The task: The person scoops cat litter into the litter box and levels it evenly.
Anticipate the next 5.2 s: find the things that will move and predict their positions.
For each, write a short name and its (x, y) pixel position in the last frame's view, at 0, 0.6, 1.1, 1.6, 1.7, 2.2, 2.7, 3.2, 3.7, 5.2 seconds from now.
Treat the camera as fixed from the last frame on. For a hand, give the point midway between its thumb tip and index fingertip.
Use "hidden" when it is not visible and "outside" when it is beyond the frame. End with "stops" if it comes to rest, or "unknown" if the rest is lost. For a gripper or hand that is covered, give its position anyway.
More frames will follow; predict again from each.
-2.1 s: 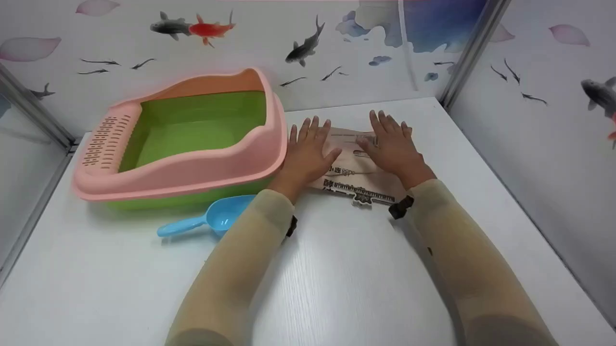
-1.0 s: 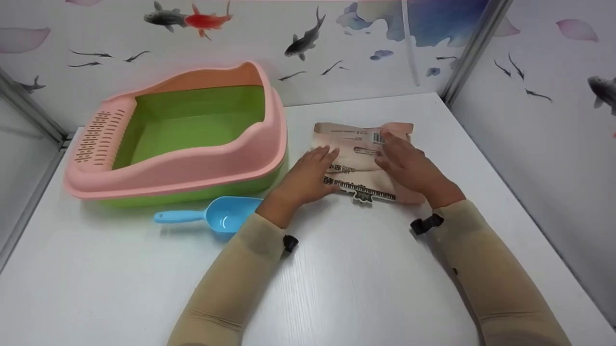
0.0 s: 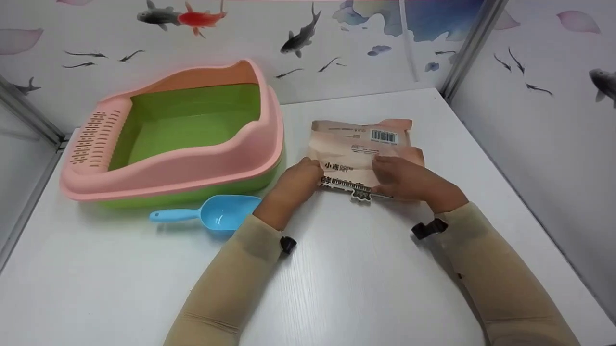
pink cat litter bag: (364, 159) (364, 158) (363, 155) (360, 150) (360, 150) (357, 149) (356, 148) stops
metal bag clip: (360, 189) (359, 187) (356, 180) (357, 174) (357, 173) (353, 173) (351, 173) stops
left hand: (323, 182) (321, 178) (316, 172) (318, 169) (318, 168) (316, 172) (315, 170) (331, 173) (355, 180) (353, 180)
right hand: (376, 176) (378, 186) (385, 181) (388, 173) (388, 172) (386, 174) (383, 177) (384, 178) (384, 179) (380, 184)

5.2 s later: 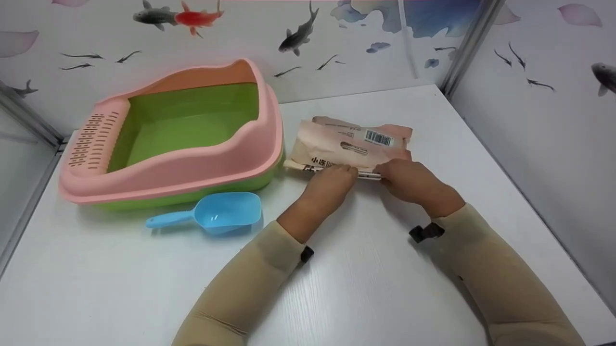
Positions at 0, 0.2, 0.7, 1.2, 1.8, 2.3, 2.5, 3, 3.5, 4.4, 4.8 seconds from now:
metal bag clip: (348, 174) (349, 174) (347, 174) (341, 180) (319, 187) (312, 201) (305, 206) (302, 228) (306, 237) stops
left hand: (353, 179) (353, 179) (349, 179) (343, 184) (319, 194) (313, 209) (306, 215) (303, 237) (308, 247) (312, 251) (329, 197)

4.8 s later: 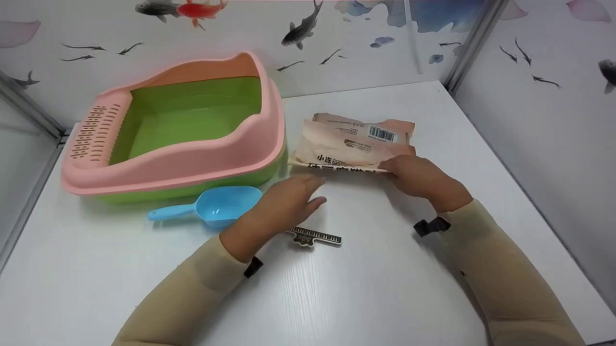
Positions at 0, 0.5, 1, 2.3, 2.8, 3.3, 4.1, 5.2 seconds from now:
pink cat litter bag: (355, 145) (357, 144) (357, 146) (360, 149) (360, 149) (363, 151) stops
left hand: (331, 192) (318, 146) (309, 145) (321, 169) (319, 170) (316, 169) (317, 168) (318, 157)
right hand: (383, 176) (382, 175) (382, 176) (394, 174) (401, 178) (418, 151) (415, 158) (416, 160)

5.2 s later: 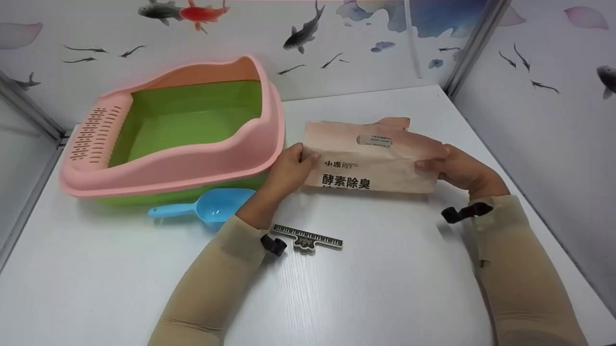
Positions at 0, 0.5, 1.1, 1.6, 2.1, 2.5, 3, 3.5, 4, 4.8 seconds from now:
pink cat litter bag: (368, 157) (364, 158) (357, 174) (356, 181) (356, 187) (356, 187) (356, 187) (353, 179) stops
left hand: (319, 160) (328, 151) (331, 184) (330, 199) (326, 206) (326, 207) (323, 208) (331, 198) (333, 191) (330, 193)
right hand: (417, 164) (419, 174) (390, 193) (390, 210) (395, 219) (363, 202) (356, 214) (355, 202) stops

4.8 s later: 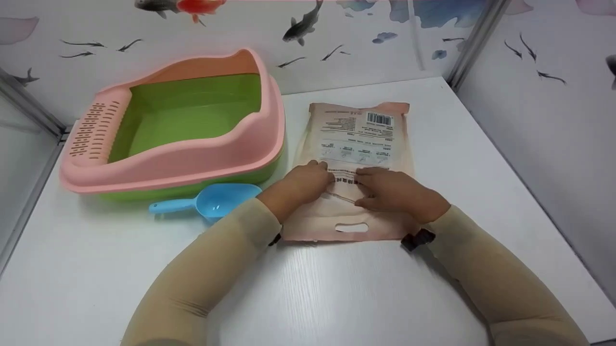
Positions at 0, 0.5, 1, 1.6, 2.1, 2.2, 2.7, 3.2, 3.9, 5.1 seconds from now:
pink cat litter bag: (354, 170) (354, 170) (354, 168) (353, 164) (353, 163) (353, 163) (354, 163) (353, 163) (353, 162) (364, 158)
left hand: (331, 188) (334, 192) (336, 188) (339, 183) (341, 183) (346, 184) (340, 191) (341, 193) (342, 191) (347, 184)
right hand: (358, 193) (359, 198) (359, 197) (360, 191) (360, 188) (359, 187) (361, 186) (363, 180) (372, 168) (379, 153)

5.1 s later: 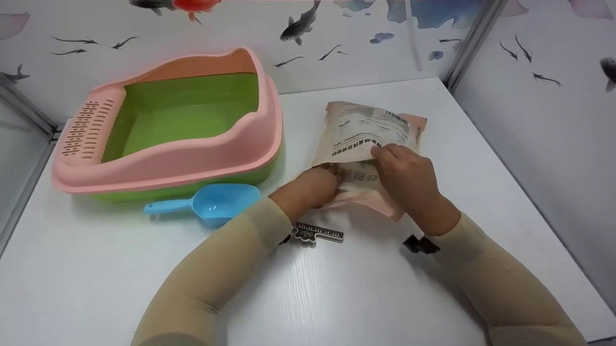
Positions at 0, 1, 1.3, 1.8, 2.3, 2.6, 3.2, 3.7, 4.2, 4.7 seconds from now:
left hand: (345, 184) (335, 196) (339, 197) (341, 200) (339, 200) (342, 186) (305, 178) (254, 198) (213, 204) (203, 209)
right hand: (377, 152) (364, 141) (359, 150) (359, 154) (360, 155) (359, 156) (357, 157) stops

